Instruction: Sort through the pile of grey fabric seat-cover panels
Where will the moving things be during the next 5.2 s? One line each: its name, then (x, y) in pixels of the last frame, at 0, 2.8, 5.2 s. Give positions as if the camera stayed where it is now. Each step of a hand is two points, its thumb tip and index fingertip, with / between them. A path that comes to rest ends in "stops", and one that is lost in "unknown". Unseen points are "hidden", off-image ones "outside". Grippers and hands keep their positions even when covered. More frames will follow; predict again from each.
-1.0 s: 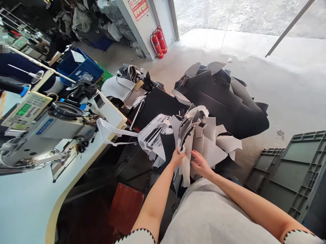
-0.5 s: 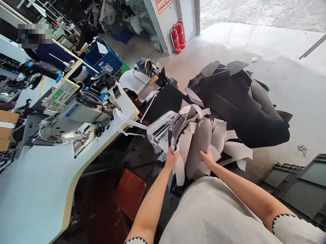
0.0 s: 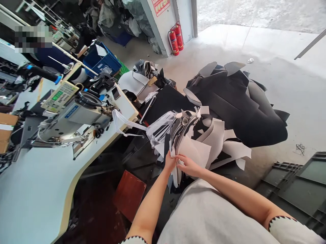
bundle of grey fabric panels: (188, 144) (200, 150) (199, 144)
left hand: (179, 156)/(176, 150) (206, 173)/(202, 160) (201, 170)/(195, 155)
right hand: (179, 165)/(174, 160) (224, 160)/(225, 160) (211, 152)/(210, 150)

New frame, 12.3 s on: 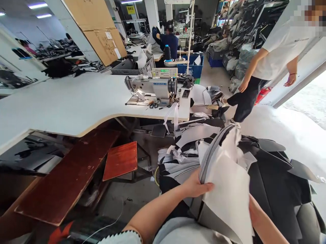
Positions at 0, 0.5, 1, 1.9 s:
bundle of grey fabric panels: (224, 180) (206, 148) (198, 135) (198, 135)
stack of grey and black seat-cover panels: hidden (204, 198) (204, 198) (202, 228)
left hand: (214, 188)/(211, 177) (191, 190)/(193, 186) (182, 218)/(183, 213) (177, 240)/(180, 237)

